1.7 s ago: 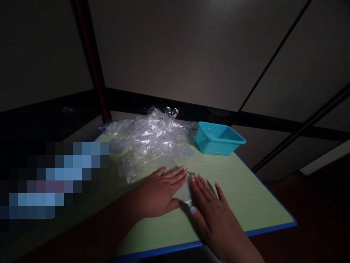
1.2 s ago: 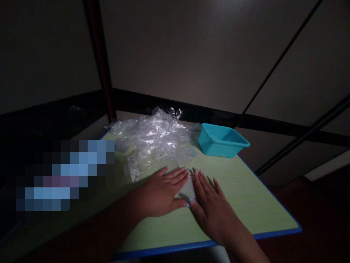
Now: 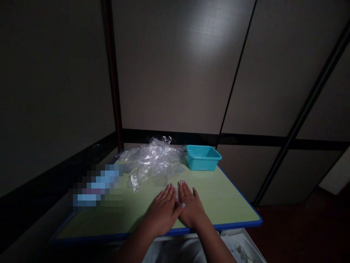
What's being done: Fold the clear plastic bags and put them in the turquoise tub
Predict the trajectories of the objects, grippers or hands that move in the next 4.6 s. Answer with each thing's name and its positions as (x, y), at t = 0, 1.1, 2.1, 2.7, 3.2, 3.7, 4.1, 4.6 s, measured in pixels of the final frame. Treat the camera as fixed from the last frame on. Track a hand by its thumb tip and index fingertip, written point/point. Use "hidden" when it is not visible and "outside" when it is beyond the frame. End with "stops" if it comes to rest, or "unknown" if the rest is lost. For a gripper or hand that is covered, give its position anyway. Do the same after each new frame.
folded clear plastic bag: (177, 194) (171, 194) (168, 196) (172, 195) (173, 194) (174, 194) (174, 195) (178, 195)
left hand: (183, 205)/(178, 189) (195, 195)/(190, 183) (167, 205)/(161, 191) (170, 211)/(174, 197) (170, 210)/(174, 197) (169, 210)/(174, 195) (168, 208)/(171, 189) (174, 194)/(177, 201)
right hand: (177, 200)/(179, 184) (176, 208)/(175, 188) (177, 199)/(179, 183) (195, 205)/(190, 201) (191, 210)/(185, 200) (188, 207)/(181, 200) (188, 203)/(182, 200) (193, 174)/(189, 188)

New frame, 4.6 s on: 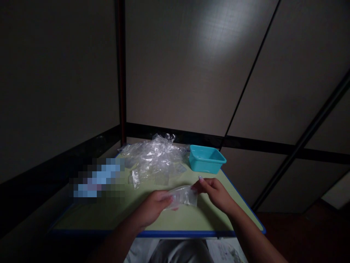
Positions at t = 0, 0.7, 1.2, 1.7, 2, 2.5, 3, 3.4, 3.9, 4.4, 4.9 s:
folded clear plastic bag: (180, 197) (181, 206) (176, 205) (176, 204) (178, 202) (179, 202) (180, 203) (181, 203) (183, 202) (191, 202) (187, 205)
left hand: (176, 196)/(178, 203) (169, 209)/(175, 201) (168, 208)/(171, 209) (169, 213)/(173, 213) (170, 217)/(177, 210) (172, 220)/(180, 213) (173, 219)/(182, 207) (174, 219)/(181, 209) (177, 224)/(187, 201) (199, 224)/(197, 198) (188, 218)/(184, 197)
right hand: (199, 177)/(193, 191) (196, 199)/(195, 201) (185, 229)/(177, 217) (186, 228)/(179, 212) (188, 225)/(181, 209) (188, 224)/(180, 208) (188, 229)/(181, 213) (187, 236)/(182, 208) (186, 236)/(182, 206) (189, 225)/(191, 198) (184, 223)/(192, 197)

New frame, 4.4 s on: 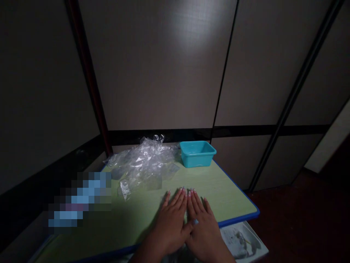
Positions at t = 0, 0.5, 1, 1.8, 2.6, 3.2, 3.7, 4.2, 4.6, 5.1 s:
folded clear plastic bag: (186, 201) (182, 204) (184, 207) (179, 207) (182, 200) (177, 200) (180, 199) stops
left hand: (195, 221)/(191, 195) (184, 218)/(179, 196) (186, 222)/(188, 196) (181, 218)/(171, 195) (178, 217)/(184, 198) (174, 217)/(180, 205) stops
right hand: (187, 224)/(185, 196) (181, 224)/(187, 195) (181, 224)/(186, 195) (179, 222)/(187, 195) (185, 211)/(185, 190) (191, 204)/(187, 186) (203, 175)/(200, 175) (197, 178)/(195, 181) (187, 191)/(190, 198) (179, 205)/(178, 195)

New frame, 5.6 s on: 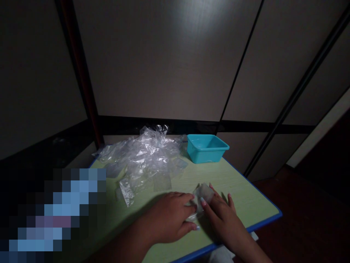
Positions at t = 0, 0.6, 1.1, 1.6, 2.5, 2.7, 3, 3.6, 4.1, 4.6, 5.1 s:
folded clear plastic bag: (199, 202) (200, 202) (200, 199) (199, 199) (197, 203) (195, 204) (196, 204) (191, 207) stops
left hand: (196, 231)/(199, 211) (199, 234)/(202, 207) (200, 235)/(204, 211) (200, 234)/(205, 208) (198, 233)/(201, 217) (199, 234)/(201, 216) (195, 220)/(196, 213) (181, 205)/(179, 190) (180, 204)/(180, 183) stops
right hand: (201, 203)/(198, 200) (204, 200)/(199, 196) (202, 201)/(196, 191) (202, 204)/(196, 188) (201, 209)/(192, 191) (200, 211)/(190, 191) (201, 209)/(192, 190) (204, 214)/(190, 193) (207, 219)/(187, 198) (205, 225)/(186, 204) (195, 235)/(186, 201)

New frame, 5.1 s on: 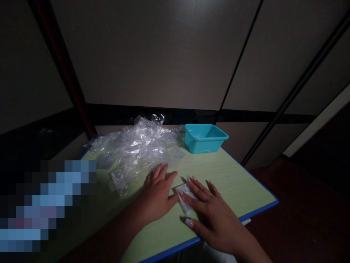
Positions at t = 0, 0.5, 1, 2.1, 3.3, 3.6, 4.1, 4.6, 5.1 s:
left hand: (177, 193)/(177, 173) (173, 191)/(177, 176) (173, 193)/(175, 172) (176, 195)/(176, 172) (175, 193)/(177, 172) (175, 192)/(176, 172) (176, 192)/(176, 173) (176, 192)/(176, 173) (174, 185)/(176, 171)
right hand: (190, 223)/(181, 191) (190, 222)/(182, 191) (202, 222)/(191, 207) (204, 223)/(190, 212) (206, 221)/(192, 211) (203, 221)/(189, 214) (204, 219)/(194, 205) (191, 228)/(181, 196) (191, 233)/(179, 202)

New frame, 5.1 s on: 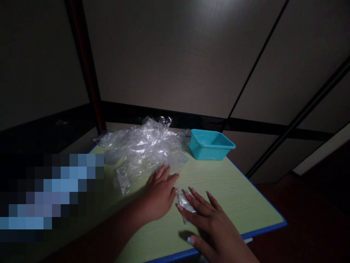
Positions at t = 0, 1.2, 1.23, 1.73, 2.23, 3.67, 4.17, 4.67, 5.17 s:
left hand: (176, 190)/(179, 175) (197, 224)/(207, 205) (196, 222)/(206, 205) (183, 209)/(192, 190) (181, 213)/(191, 189) (176, 197)/(186, 185) (201, 241)/(211, 205) (185, 205)/(194, 188) (175, 207)/(188, 187)
right hand: (189, 243)/(180, 208) (188, 258)/(188, 223) (188, 258)/(187, 222) (196, 241)/(188, 216) (182, 241)/(182, 197) unknown

